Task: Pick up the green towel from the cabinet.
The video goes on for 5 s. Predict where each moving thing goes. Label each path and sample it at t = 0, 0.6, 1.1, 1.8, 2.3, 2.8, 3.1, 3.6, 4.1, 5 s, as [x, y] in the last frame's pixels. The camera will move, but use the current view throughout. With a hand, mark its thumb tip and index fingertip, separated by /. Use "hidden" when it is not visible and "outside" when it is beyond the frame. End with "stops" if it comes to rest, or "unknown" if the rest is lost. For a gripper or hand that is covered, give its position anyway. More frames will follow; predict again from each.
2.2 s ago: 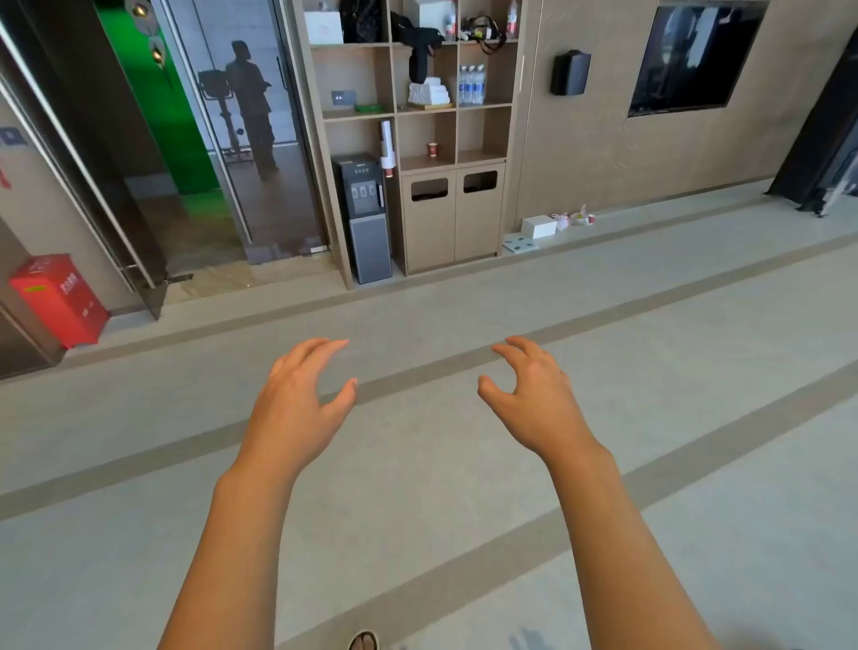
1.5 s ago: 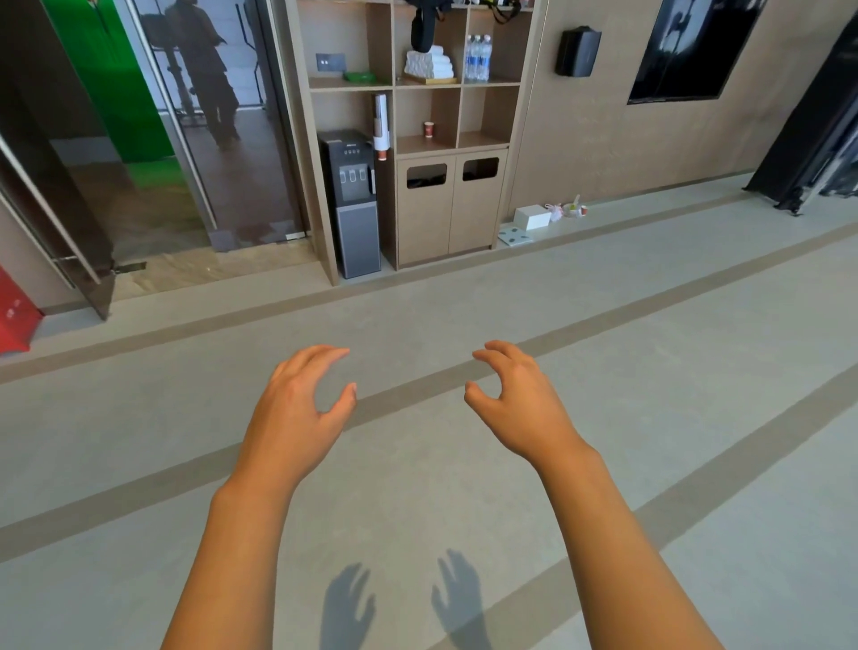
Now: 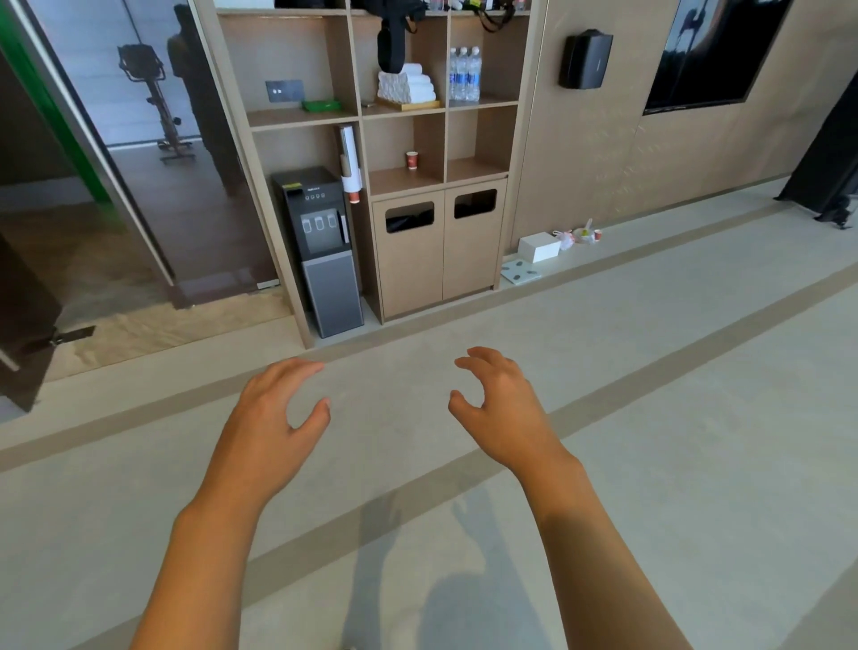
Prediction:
left hand: [323, 403]/[323, 366] [275, 270]/[278, 248] [322, 231]/[322, 216] [353, 197]/[351, 189] [306, 166]/[305, 159] [289, 159]/[288, 153] [290, 149]/[289, 144] [299, 126]/[298, 119] [298, 119]/[297, 113] [298, 100]/[298, 94]
right hand: [453, 390]/[458, 358] [366, 277]/[373, 261] [386, 236]/[385, 225] [408, 206]/[407, 200] [353, 174]/[353, 166] [331, 166]/[331, 160] [331, 158]/[329, 151] [340, 136]/[338, 130] [331, 133]/[327, 127] [319, 108]/[318, 102]

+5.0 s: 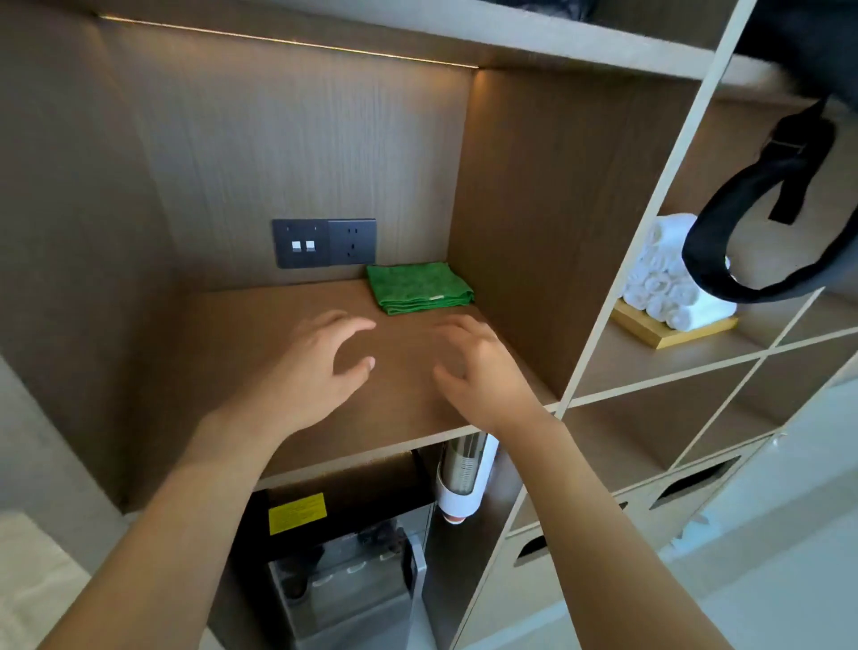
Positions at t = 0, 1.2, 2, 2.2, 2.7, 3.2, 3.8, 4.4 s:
green towel: [418, 287] [417, 290] [429, 350] [423, 353] [426, 356] [442, 422] [435, 428] [432, 524]
left hand: [371, 354]/[376, 319] [376, 319]/[377, 288] [406, 347]/[404, 327] [406, 348]/[404, 332] [408, 352]/[406, 329] [429, 422]/[417, 382] [419, 465]/[418, 417] [415, 564]/[394, 504]
right hand: [442, 371]/[438, 338] [402, 303]/[407, 286] [423, 356]/[426, 332] [440, 336]/[434, 315] [438, 342]/[429, 321] [463, 402]/[442, 369] [460, 446]/[446, 407] [460, 519]/[445, 485]

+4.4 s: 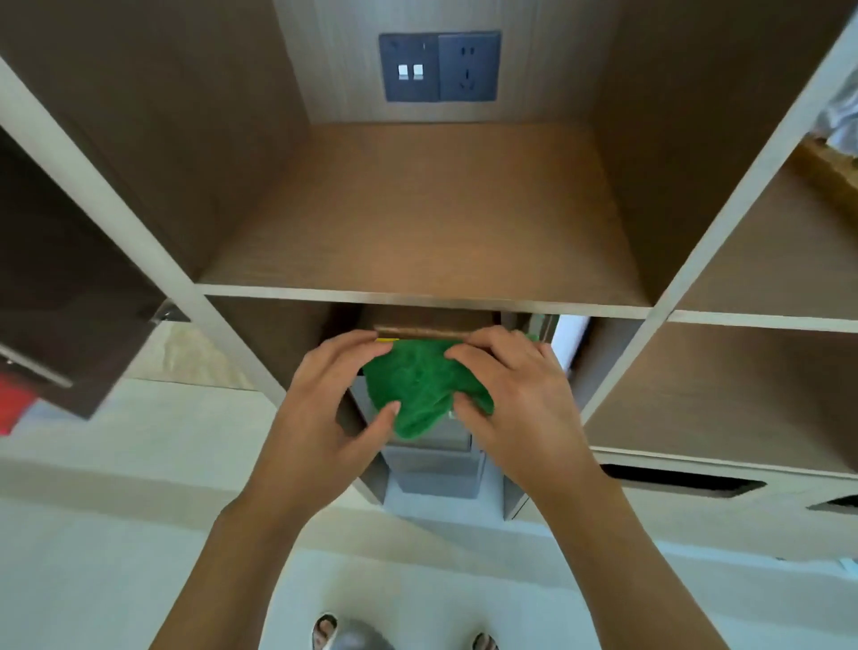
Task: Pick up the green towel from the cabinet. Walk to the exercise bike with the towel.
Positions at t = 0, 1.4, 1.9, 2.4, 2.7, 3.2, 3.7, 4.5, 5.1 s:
green towel: [424, 382] outside hidden hidden hidden hidden hidden hidden hidden
right hand: [465, 393]/[458, 354] outside unknown

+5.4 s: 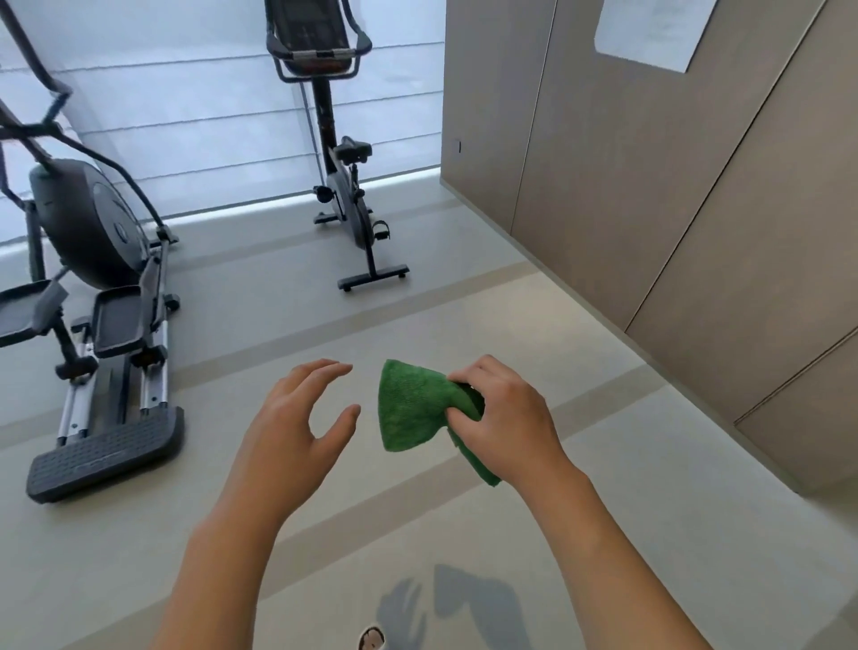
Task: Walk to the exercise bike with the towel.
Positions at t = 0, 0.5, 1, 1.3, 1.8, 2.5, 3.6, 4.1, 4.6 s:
green towel: [424, 406] [277, 356] [274, 280] [329, 227] [358, 197] [280, 149] [294, 121] [323, 111] [320, 108]
left hand: [354, 410]/[351, 368] [230, 362]/[224, 330] [258, 291]/[244, 262] [320, 238]/[312, 218] [344, 201]/[342, 185] [270, 156]/[266, 143] [276, 117]/[282, 102] [310, 109]/[312, 97] [306, 106]/[308, 99]
right hand: [455, 409]/[446, 390] [301, 353]/[292, 335] [293, 280]/[284, 267] [343, 226]/[335, 214] [363, 201]/[363, 186] [287, 155]/[287, 143] [305, 131]/[303, 123] [337, 113]/[334, 110] [330, 104]/[327, 102]

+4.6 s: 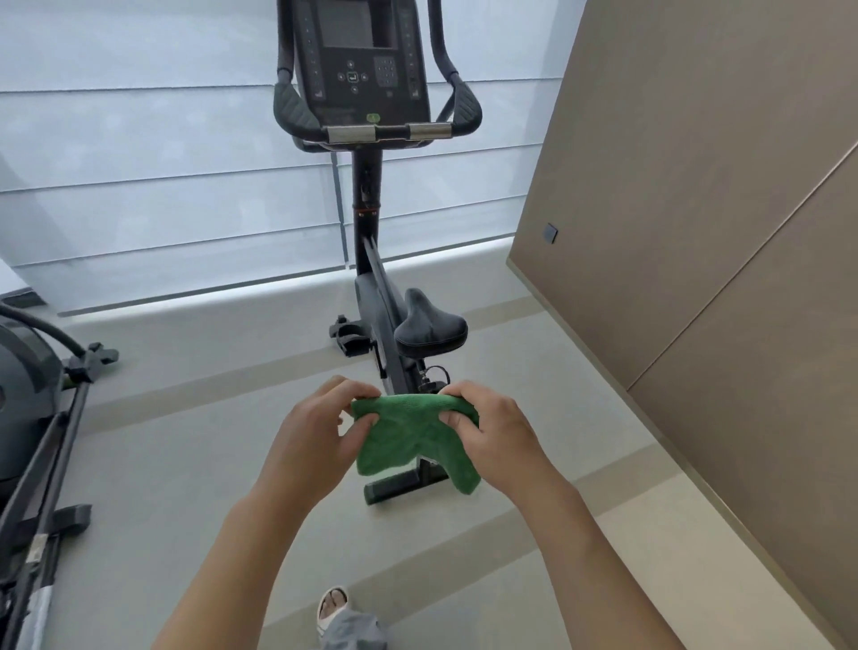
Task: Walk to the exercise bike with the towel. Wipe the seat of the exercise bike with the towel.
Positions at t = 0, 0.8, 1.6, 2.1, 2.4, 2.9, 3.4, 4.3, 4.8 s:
green towel: [414, 432] [392, 329] [435, 317] [421, 315] [427, 317] [427, 316] [436, 323] [426, 311] [415, 297]
left hand: [370, 419]/[377, 400] [360, 325]/[362, 314] [409, 322]/[412, 315] [393, 309]/[394, 303] [390, 325]/[393, 317] [382, 329]/[388, 323] [384, 326]/[391, 321] stops
right hand: [446, 411]/[438, 403] [421, 318]/[415, 310] [452, 299]/[441, 297] [420, 314]/[428, 302] [402, 321]/[428, 302] [398, 299]/[420, 283] [414, 313]/[433, 303] [425, 319]/[435, 294] [405, 293]/[410, 286]

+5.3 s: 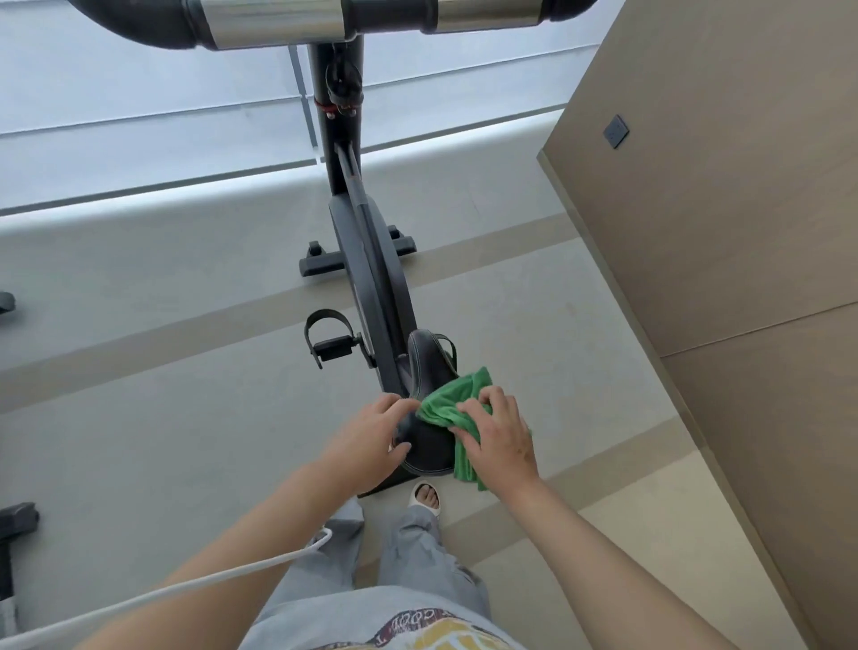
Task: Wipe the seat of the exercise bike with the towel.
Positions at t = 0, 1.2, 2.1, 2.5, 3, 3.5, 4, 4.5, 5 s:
green towel: [463, 418] [468, 394] [400, 422] [408, 434] [415, 410] [415, 414] [418, 420] [415, 356] [479, 415]
left hand: [407, 441]/[418, 403] [421, 450]/[429, 395] [363, 454]/[350, 400] [348, 444]/[348, 397] [352, 440]/[354, 397] [364, 453]/[368, 409] [370, 446]/[376, 403] [342, 463]/[350, 423] [417, 445]/[433, 405]
right hand: [454, 429]/[465, 413] [457, 364]/[468, 355] [374, 432]/[380, 417] [393, 448]/[394, 424] [389, 400]/[403, 394] [385, 405]/[402, 397] [406, 421]/[412, 404] [394, 344]/[405, 334] [474, 388]/[484, 382]

